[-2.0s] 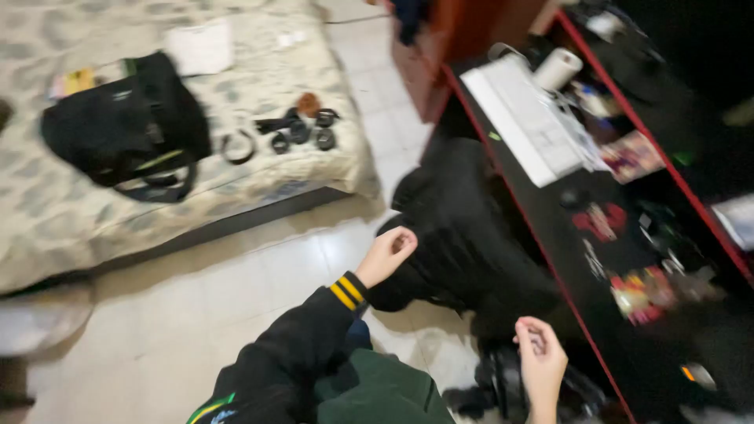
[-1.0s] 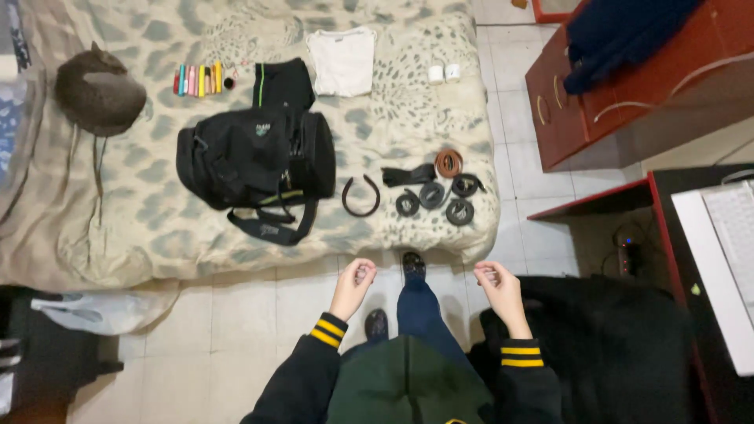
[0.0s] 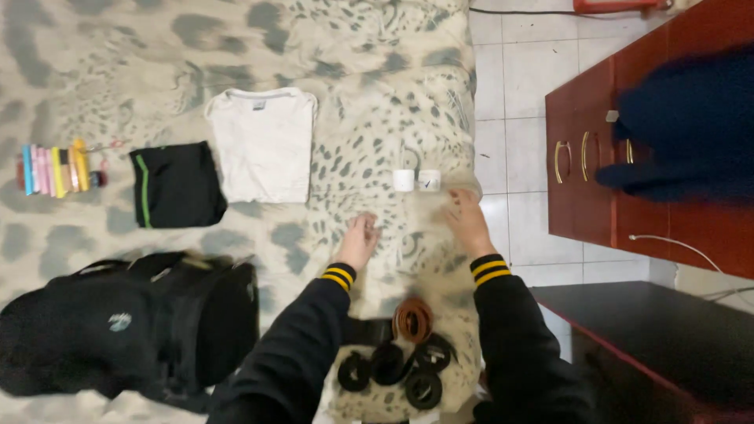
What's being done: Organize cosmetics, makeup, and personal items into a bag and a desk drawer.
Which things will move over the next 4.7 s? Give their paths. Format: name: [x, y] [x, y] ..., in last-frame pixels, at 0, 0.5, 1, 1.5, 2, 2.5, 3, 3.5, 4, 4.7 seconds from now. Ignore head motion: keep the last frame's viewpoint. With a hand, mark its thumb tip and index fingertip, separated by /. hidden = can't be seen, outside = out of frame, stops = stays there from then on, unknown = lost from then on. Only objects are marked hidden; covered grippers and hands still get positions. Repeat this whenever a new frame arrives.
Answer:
small white cream jar: [404, 180] [402, 180] [392, 208] [360, 376] outside outside outside outside outside outside
small white jar with check logo: [430, 180] [425, 180] [434, 209] [443, 363] outside outside outside outside hidden outside
left hand: [376, 234]/[372, 224] [399, 189]/[397, 162] [390, 223]/[385, 193] [364, 412]/[352, 363] outside outside outside outside unknown
right hand: [445, 212]/[451, 192] [426, 191]/[431, 162] [431, 223]/[445, 191] [433, 407]/[460, 359] outside outside outside outside unknown

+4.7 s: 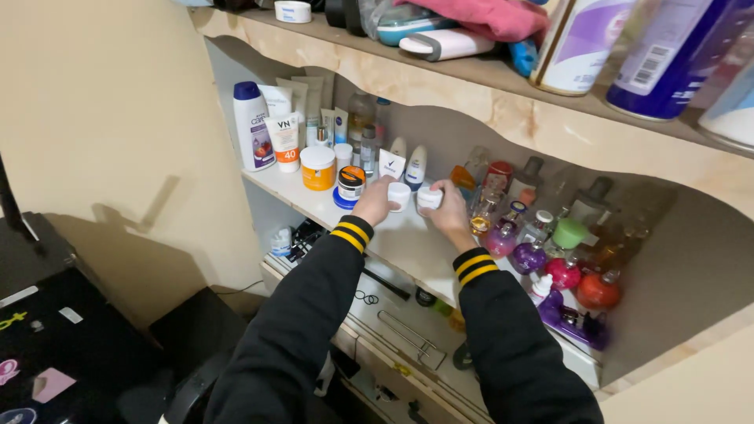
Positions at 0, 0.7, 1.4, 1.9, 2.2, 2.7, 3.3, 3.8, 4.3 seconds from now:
small white cream jar: [398, 196] [399, 195] [388, 200] [388, 208] [393, 198] [383, 211] [385, 211] [384, 213] [394, 226]
small white jar with check logo: [429, 198] [428, 202] [414, 212] [413, 192] [422, 188] [403, 198] stops
left hand: [398, 206]/[394, 183] [406, 200]/[395, 178] [391, 207]/[379, 181] [399, 222]/[377, 191] [404, 209]/[382, 191] [394, 221]/[373, 199] [394, 225]/[374, 199] [391, 228]/[368, 202] [376, 309]/[363, 293]
right hand: [420, 210]/[435, 188] [421, 213]/[434, 188] [408, 222]/[417, 198] [403, 203]/[423, 180] [412, 197]/[434, 177] [398, 208]/[411, 185] [398, 208]/[409, 187] [414, 210]/[423, 189] [427, 328]/[428, 315]

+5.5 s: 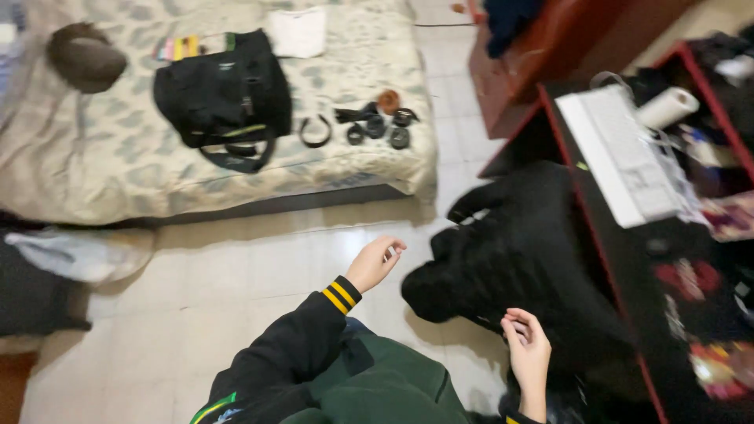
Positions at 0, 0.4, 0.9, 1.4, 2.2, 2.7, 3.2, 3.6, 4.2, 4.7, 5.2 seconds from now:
dark headband: [315, 132] [315, 132] [315, 132] [315, 132] [295, 81] [243, 52] [148, 47] [145, 81] [162, 94] [154, 40] [208, 28]
small round black-lidded jar: hidden [205, 50] [205, 50] [205, 50] [205, 50] [205, 50] [205, 50] [205, 50] [204, 53] [196, 6] [265, 41]
left hand: [399, 256]/[401, 249] [275, 211]/[277, 205] [244, 172]/[244, 166] [263, 122]/[263, 121] [269, 73]/[264, 64] [223, 46]/[222, 40] [129, 45]/[133, 47] [124, 82]/[133, 85] [141, 96]/[150, 101] [129, 29]/[140, 35] [182, 11]/[192, 12]
right hand: [506, 322]/[511, 312] [372, 229]/[374, 222] [323, 144]/[324, 140] [329, 125]/[324, 125] [305, 74]/[305, 74] [262, 43]/[259, 47] [206, 33]/[206, 35] [192, 41]/[194, 39] [200, 50]/[195, 42] [185, 1]/outside [250, 34]/[261, 20]

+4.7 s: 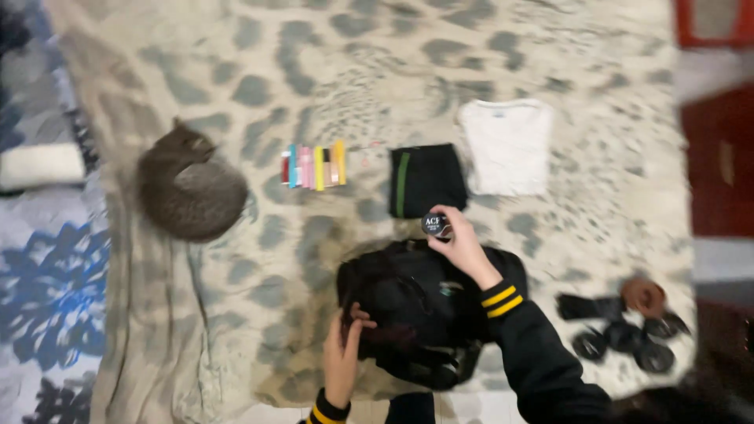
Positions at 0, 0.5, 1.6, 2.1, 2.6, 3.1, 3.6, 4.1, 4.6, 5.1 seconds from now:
dark headband: [386, 318] outside outside outside outside outside outside outside outside hidden
small round black-lidded jar: [435, 224] outside outside outside outside outside outside outside outside outside
left hand: [355, 317]/[359, 305] outside/[547, 411] outside outside outside outside outside outside outside outside
right hand: [430, 235]/[434, 209] outside outside outside outside outside outside outside outside unknown

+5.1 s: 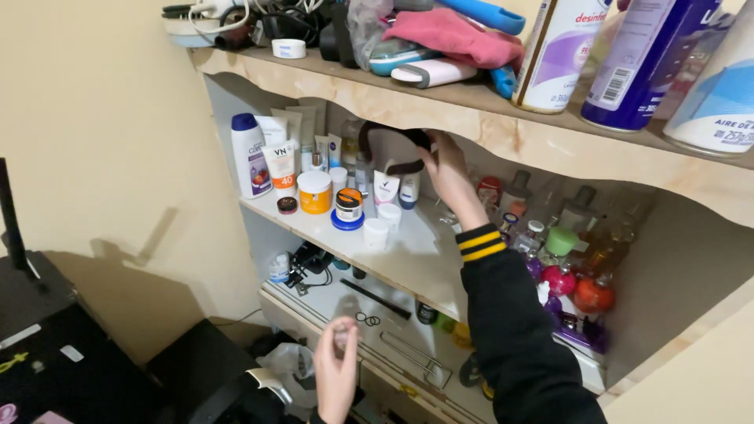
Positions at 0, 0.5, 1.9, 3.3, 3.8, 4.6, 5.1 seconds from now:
dark headband: [395, 147] [423, 149] [432, 165] hidden hidden hidden hidden
left hand: [354, 330]/[352, 323] [346, 353]/[345, 346] [346, 354]/[343, 348] outside unknown
right hand: [418, 147]/[428, 131] [444, 132]/[450, 128] [448, 159]/[460, 150] outside outside unknown

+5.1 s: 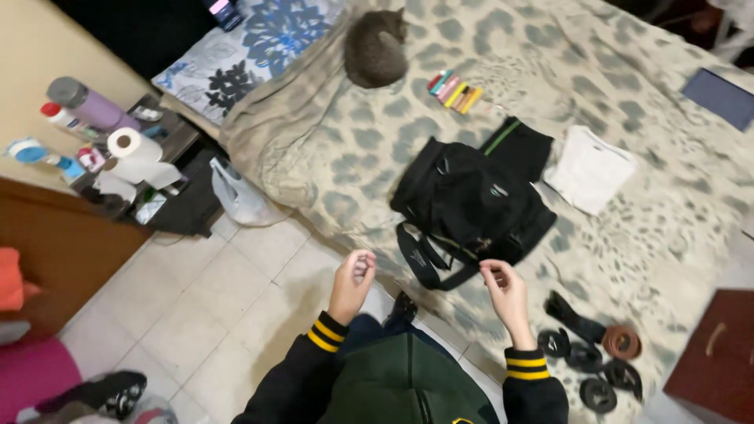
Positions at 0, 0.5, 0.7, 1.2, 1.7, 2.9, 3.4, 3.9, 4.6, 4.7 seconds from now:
golden-yellow mascara tube: [471, 100] [471, 100] [471, 100] [471, 100] [471, 100] [407, 135] [409, 128] [418, 128] [402, 129] [404, 128]
metallic rose-gold makeup tube: hidden [471, 103] [471, 103] [471, 103] [471, 103] [471, 103] [471, 101] [432, 90] [417, 98] [418, 96]
left hand: [374, 266]/[372, 257] [370, 169]/[369, 162] [377, 134]/[377, 130] [394, 119]/[394, 119] [395, 132]/[395, 131] [425, 104]/[424, 106] [426, 93]/[432, 95] [435, 88]/[442, 94] [420, 94]/[424, 97] [420, 90]/[426, 94]
right hand: [484, 270]/[483, 264] [452, 172]/[453, 168] [446, 148]/[447, 146] [467, 114]/[470, 117] [466, 111]/[474, 113] [468, 104]/[472, 105] [466, 111]/[467, 112] [435, 103]/[438, 103] [459, 106]/[464, 110] [462, 108]/[467, 111]

